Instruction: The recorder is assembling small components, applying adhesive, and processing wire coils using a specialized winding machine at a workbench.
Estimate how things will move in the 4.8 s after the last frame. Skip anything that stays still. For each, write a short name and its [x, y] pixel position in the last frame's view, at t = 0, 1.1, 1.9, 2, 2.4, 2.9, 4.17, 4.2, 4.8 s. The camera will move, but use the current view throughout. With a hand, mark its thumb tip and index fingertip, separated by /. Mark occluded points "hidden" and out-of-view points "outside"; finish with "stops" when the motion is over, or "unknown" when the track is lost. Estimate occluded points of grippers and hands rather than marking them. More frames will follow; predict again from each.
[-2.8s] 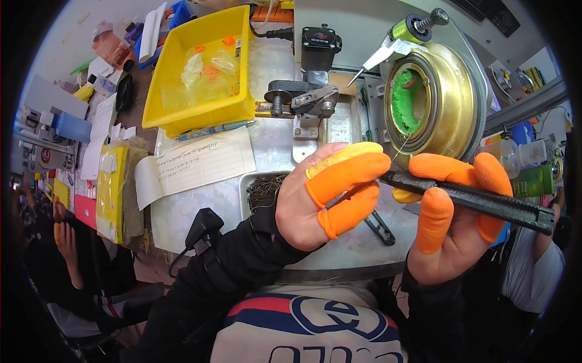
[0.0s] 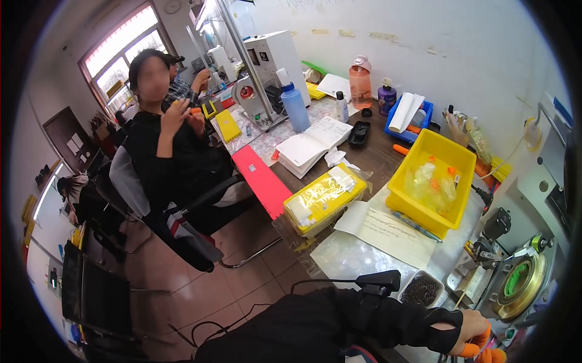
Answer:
left hand: [473, 357]/[475, 348] [462, 351]/[469, 345] [462, 354]/[472, 346] [458, 350]/[471, 345] [479, 315]/[486, 315] [497, 284]/[505, 275] [491, 327]/[506, 319] [489, 329]/[504, 321] [485, 332]/[497, 324]
right hand: [480, 354]/[486, 350] [455, 359]/[469, 349] [462, 356]/[479, 344] [458, 356]/[475, 346] [505, 331]/[526, 315] unknown

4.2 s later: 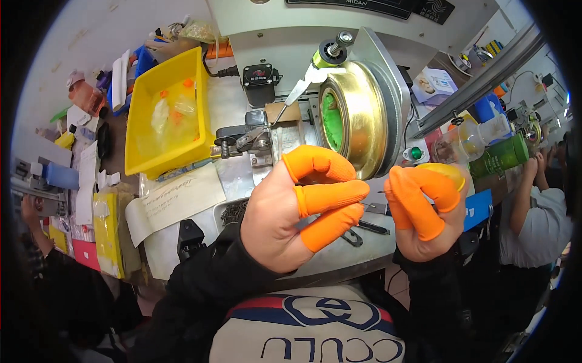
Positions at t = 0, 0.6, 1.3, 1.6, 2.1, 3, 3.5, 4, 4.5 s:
left hand: [349, 213]/[363, 191] [353, 212]/[362, 194] [353, 227]/[374, 215] [364, 252]/[390, 241] [449, 276]/[478, 266] [410, 254]/[427, 236] [410, 253]/[429, 236] [488, 309]/[496, 292] [228, 233]/[231, 213]
right hand: [391, 194]/[390, 171] [376, 215]/[373, 188] [384, 235]/[379, 224] [393, 259]/[389, 253] [474, 272]/[483, 269] [469, 226]/[469, 225] [462, 225]/[464, 224] [480, 247]/[487, 243] [323, 260]/[314, 252]

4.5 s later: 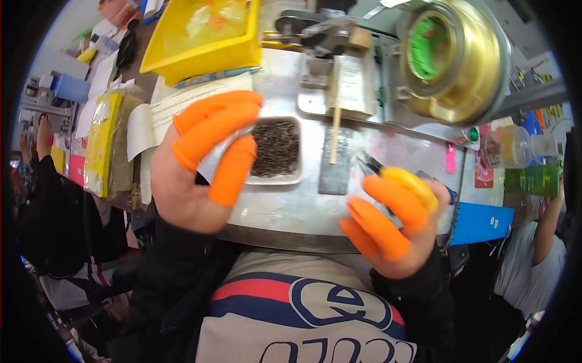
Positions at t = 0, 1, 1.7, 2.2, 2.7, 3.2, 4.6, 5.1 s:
left hand: [245, 152]/[262, 115] [267, 160]/[274, 138] [267, 153]/[275, 138] [270, 158]/[277, 125] [271, 173]/[288, 154] [290, 178]/[295, 160] outside outside
right hand: [359, 221]/[356, 206] [293, 166]/[290, 145] [290, 168]/[292, 147] [289, 167]/[317, 112] [301, 179]/[304, 153] [303, 206]/[325, 142] [329, 46]/[343, 26] [356, 59]/[350, 45]

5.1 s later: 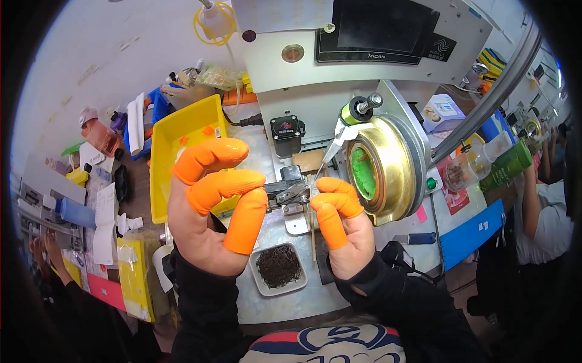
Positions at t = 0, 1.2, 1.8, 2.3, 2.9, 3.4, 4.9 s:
left hand: [256, 198]/[255, 181] [266, 270]/[282, 254] [332, 107]/[356, 83] [315, 111]/[343, 86] [331, 112]/[358, 89] stops
right hand: [319, 207]/[314, 196] [325, 245]/[324, 234] [323, 250]/[322, 240] [321, 262]/[320, 254] [314, 277]/[313, 270] [308, 301]/[305, 292] [297, 337]/[291, 328]

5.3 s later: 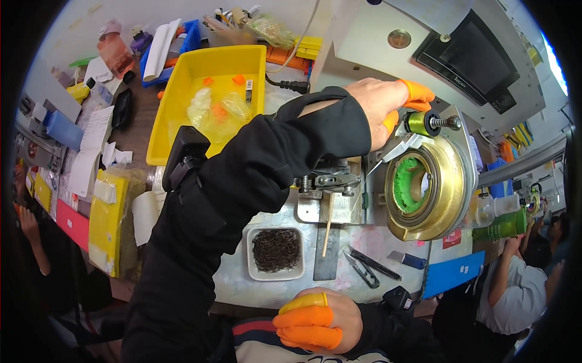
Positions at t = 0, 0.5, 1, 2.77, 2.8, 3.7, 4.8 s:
left hand: [391, 113]/[429, 98] [387, 121]/[425, 108] [379, 133]/[411, 132] [389, 129]/[393, 118] [389, 129]/[393, 118] [387, 127]/[394, 120] [380, 120]/[384, 115]
right hand: [282, 340]/[280, 330] [283, 340]/[281, 338] [293, 348]/[279, 344] [302, 335]/[303, 327] [303, 331]/[303, 323] [514, 300]/[532, 258] [433, 138]/[433, 121]

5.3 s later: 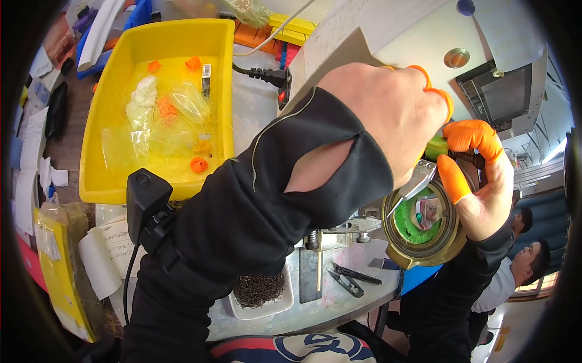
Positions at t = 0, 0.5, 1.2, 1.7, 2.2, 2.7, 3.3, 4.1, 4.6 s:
left hand: [414, 126]/[416, 115] [438, 124]/[432, 120] [379, 151]/[386, 142] [385, 138]/[388, 132] [401, 159]/[393, 138] [399, 143]/[395, 133] [416, 137]/[405, 127] [425, 130]/[434, 139] [421, 112]/[433, 125]
right hand: [445, 165]/[455, 147] [443, 159]/[457, 136] [448, 160]/[465, 154] [447, 160]/[470, 157] [442, 156]/[460, 128] [445, 152]/[459, 133] [450, 165]/[454, 145] [444, 154]/[455, 132] [446, 159]/[454, 139]

